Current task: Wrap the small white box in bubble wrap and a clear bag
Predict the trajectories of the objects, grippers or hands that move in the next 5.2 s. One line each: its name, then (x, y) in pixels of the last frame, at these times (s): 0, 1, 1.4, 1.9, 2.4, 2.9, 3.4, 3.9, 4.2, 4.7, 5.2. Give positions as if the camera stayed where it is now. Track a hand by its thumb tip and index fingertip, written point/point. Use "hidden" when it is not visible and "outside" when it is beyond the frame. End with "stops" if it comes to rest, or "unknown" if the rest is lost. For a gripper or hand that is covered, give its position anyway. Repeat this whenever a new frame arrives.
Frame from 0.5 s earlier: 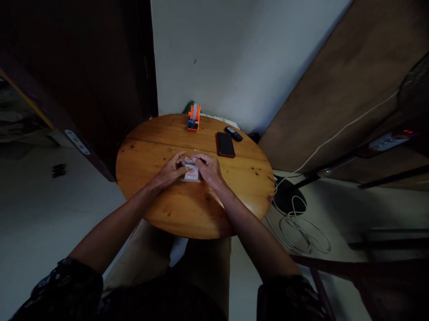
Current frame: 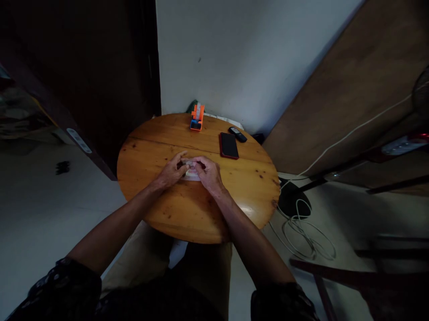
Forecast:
right hand: (194, 163)/(189, 162) (196, 169)/(189, 169) (196, 172)/(189, 172) (194, 172)/(189, 172) (203, 163)/(199, 164) (198, 169)/(195, 155) (195, 158)/(192, 160) (193, 166)/(189, 167) (192, 167)/(188, 170) (193, 171)/(187, 171) (194, 171)/(191, 165)

